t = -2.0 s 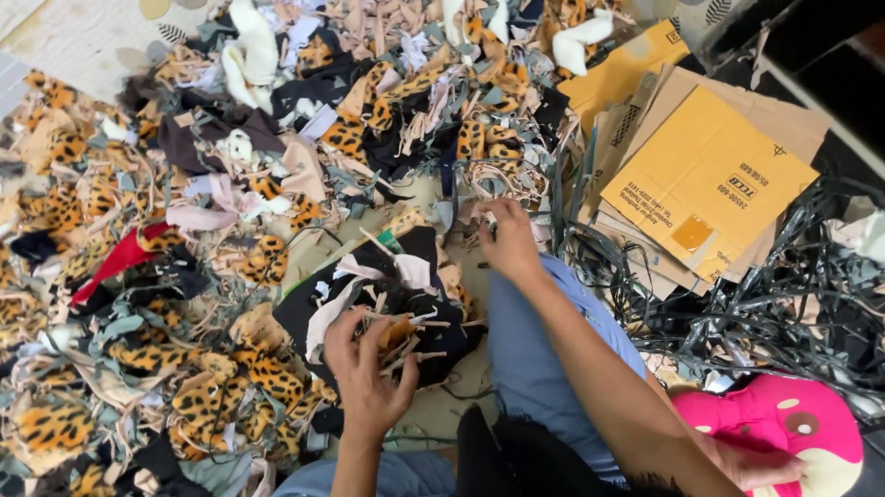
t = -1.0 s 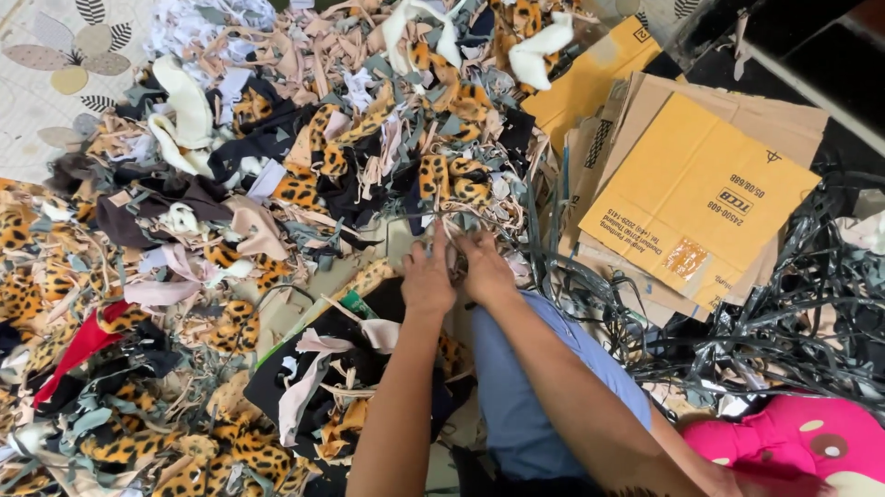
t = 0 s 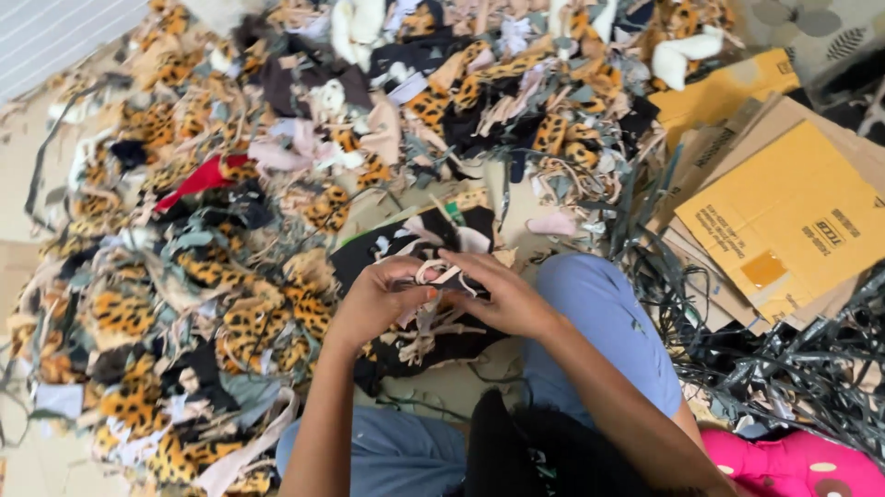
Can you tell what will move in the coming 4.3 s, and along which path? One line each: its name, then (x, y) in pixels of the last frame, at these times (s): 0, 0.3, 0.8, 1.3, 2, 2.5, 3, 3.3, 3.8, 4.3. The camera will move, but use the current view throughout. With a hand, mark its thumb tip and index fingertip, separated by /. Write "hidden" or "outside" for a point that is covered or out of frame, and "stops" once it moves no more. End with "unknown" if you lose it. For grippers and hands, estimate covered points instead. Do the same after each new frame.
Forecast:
bunch of thin beige and grey fabric scraps: (431, 287) (397, 326) (375, 358) (366, 355) (378, 351) stops
left hand: (436, 294)/(436, 284) (414, 322)/(417, 297) (424, 349)/(410, 319) (413, 357)/(405, 341) (399, 350)/(404, 358) (382, 339)/(343, 322) (395, 294)/(385, 300) (385, 294)/(381, 298) (413, 300)/(410, 284) (417, 298)/(409, 268)
right hand: (455, 299)/(444, 249) (453, 319)/(425, 279) (399, 323)/(385, 288) (403, 306)/(390, 282) (401, 305)/(389, 281) (400, 305)/(388, 282) (403, 309)/(400, 282) (407, 311)/(402, 277) (412, 246)/(436, 216) (411, 291)/(407, 258)

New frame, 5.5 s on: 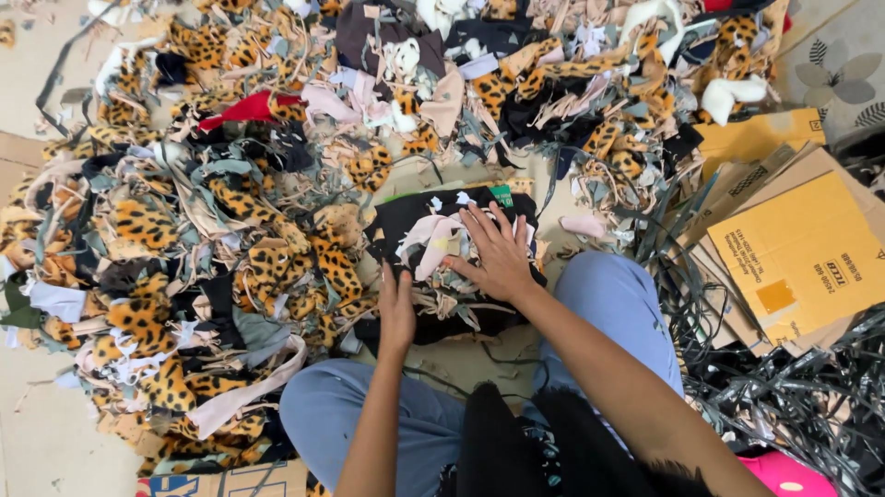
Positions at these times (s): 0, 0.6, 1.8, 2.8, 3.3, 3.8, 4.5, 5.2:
left hand: (406, 267)/(387, 260) (399, 261)/(385, 256) (394, 247)/(396, 267) (385, 248)/(385, 238) (440, 219)/(440, 217) (440, 234)/(439, 214) (460, 278)/(440, 244) (419, 278)/(408, 257)
right hand: (444, 261)/(463, 211) (455, 249)/(479, 202) (498, 188)/(521, 197) (487, 200)/(484, 193) (465, 208)/(461, 205) (447, 240)/(441, 217) stops

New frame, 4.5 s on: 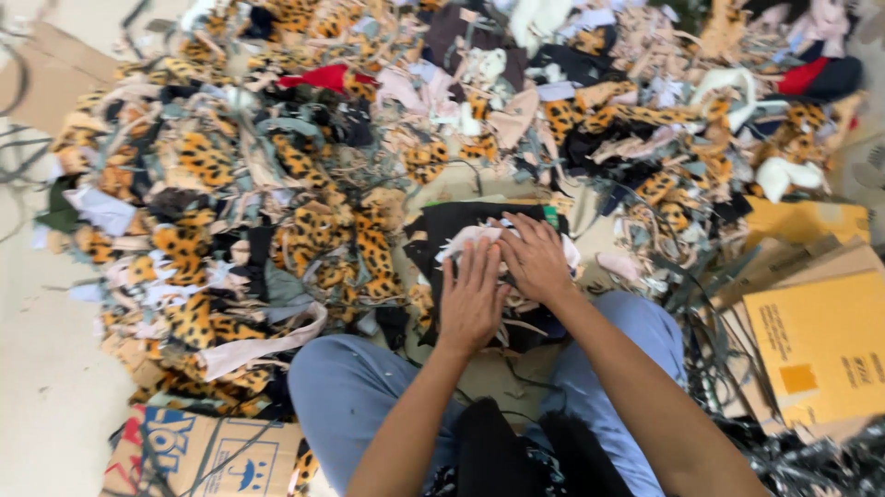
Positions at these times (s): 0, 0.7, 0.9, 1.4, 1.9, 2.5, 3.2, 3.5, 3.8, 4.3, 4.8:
narrow leopard-print fabric strip: (375, 253) (375, 253) (374, 249) (405, 316) (491, 251) (499, 223) (509, 218) stops
tapered leopard-print fabric piece: hidden hidden hidden hidden hidden hidden (317, 226) (317, 226) (317, 226) (309, 226) (339, 268)
left hand: (507, 284)/(496, 247) (467, 274)/(462, 252) (387, 271)/(352, 269) (402, 309)/(408, 300) (469, 249)/(459, 235) (461, 228)/(452, 221) (500, 257)/(491, 228) (490, 257)/(481, 232) (490, 257)/(479, 231) (312, 243)/(284, 233) (344, 286)/(335, 290)
right hand: (499, 244)/(492, 224) (504, 248)/(496, 225) (504, 241)/(498, 219) (405, 296)/(389, 263) (511, 250)/(513, 260) (538, 223)/(542, 212) (509, 256)/(503, 226) (496, 256)/(493, 229) (495, 256)/(490, 230) (413, 266)/(401, 252) (348, 274)/(349, 254)

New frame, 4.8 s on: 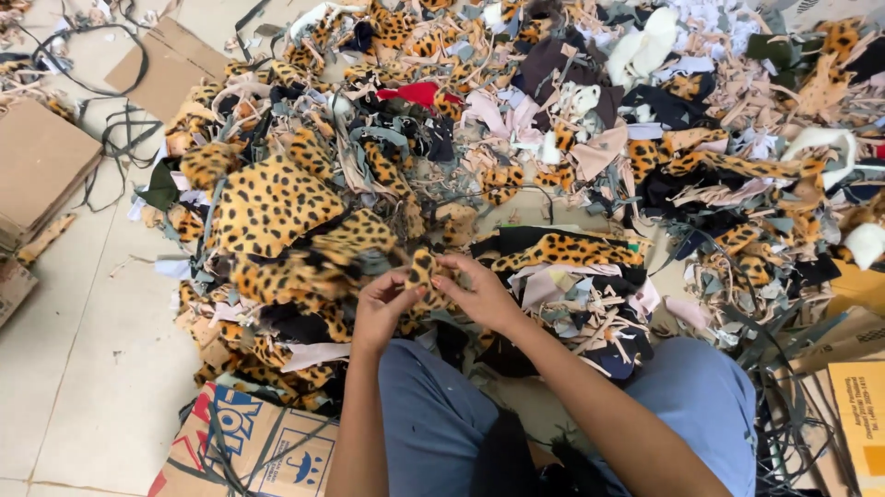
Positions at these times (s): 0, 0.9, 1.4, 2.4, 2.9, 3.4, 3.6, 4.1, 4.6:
tapered leopard-print fabric piece: (425, 273) (586, 272) (585, 265) (562, 266) (574, 259) (572, 264) (547, 268) (550, 269) (558, 264)
left hand: (425, 291)/(416, 294) (558, 271)/(551, 261) (544, 263)/(532, 261) (511, 269)/(517, 262) (553, 272)/(562, 264) (560, 262)/(558, 251) (548, 243)/(540, 240) (540, 250)/(540, 244) (525, 246)/(533, 239)
right hand: (434, 280)/(433, 261) (627, 268)/(631, 259) (619, 267)/(630, 259) (608, 267)/(616, 254) (583, 280)/(583, 247) (574, 294)/(578, 262) (571, 294)/(576, 263) (572, 293)/(576, 264) (571, 293)/(572, 256)

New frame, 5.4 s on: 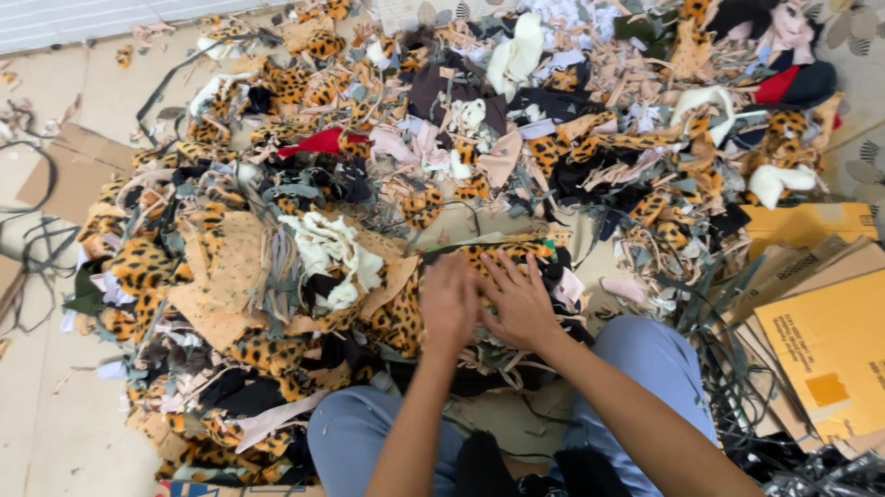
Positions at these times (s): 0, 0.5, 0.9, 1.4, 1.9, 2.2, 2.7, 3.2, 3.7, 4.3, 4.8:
small leopard-print fabric piece: (398, 320) (388, 316) (429, 323) (478, 311) (472, 302) (457, 306) (448, 306) (476, 295) stops
wide leopard-print fabric strip: hidden hidden hidden hidden hidden hidden hidden hidden (375, 309) (358, 314) (393, 333)
left hand: (472, 272)/(466, 252) (418, 289)/(414, 283) (421, 315)/(425, 308) (453, 312)/(448, 302) (441, 311)/(438, 306) (434, 310)/(415, 298) (445, 330)/(430, 315) (419, 313)/(420, 309) (438, 305)/(429, 301) (359, 339)/(353, 331) (403, 339)/(405, 338)
right hand: (475, 305)/(471, 275) (475, 308)/(470, 268) (472, 311)/(470, 267) (501, 292)/(498, 301) (504, 297)/(505, 289) (463, 297)/(457, 265) (463, 297)/(460, 265) (463, 299)/(458, 267) (457, 305)/(456, 271) (430, 321)/(415, 300) (411, 355)/(420, 364)

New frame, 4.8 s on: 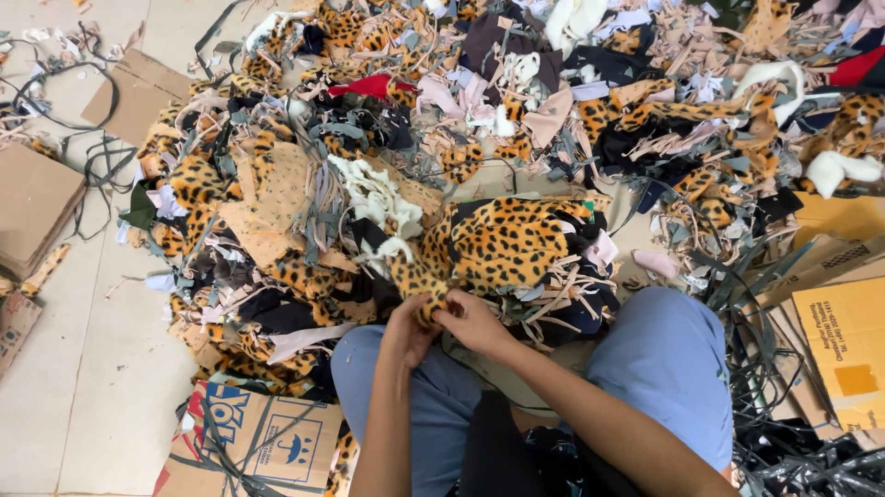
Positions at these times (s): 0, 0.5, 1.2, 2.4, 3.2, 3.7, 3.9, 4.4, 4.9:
wide leopard-print fabric strip: (419, 286) (489, 299) (533, 290) (545, 291) (515, 297) stops
leopard-print piece with tan backing: (270, 204) (270, 204) (270, 204) (270, 204) (263, 207) (212, 224) (277, 248) (511, 289) (587, 239)
left hand: (428, 292)/(428, 294) (434, 285)/(435, 277) (475, 299)/(475, 291) (485, 295)/(480, 291) (251, 253)/(242, 254) (203, 241)/(201, 255) (242, 263)/(244, 260) (517, 324)/(516, 318) (581, 275)/(573, 268)
right hand: (435, 307)/(443, 317) (551, 315)/(542, 312) (597, 283)/(600, 279) (488, 280)/(486, 250) (303, 268)/(285, 251) (238, 240)/(226, 219) (331, 229)/(326, 203) (515, 268)/(509, 260) (572, 198)/(575, 179)

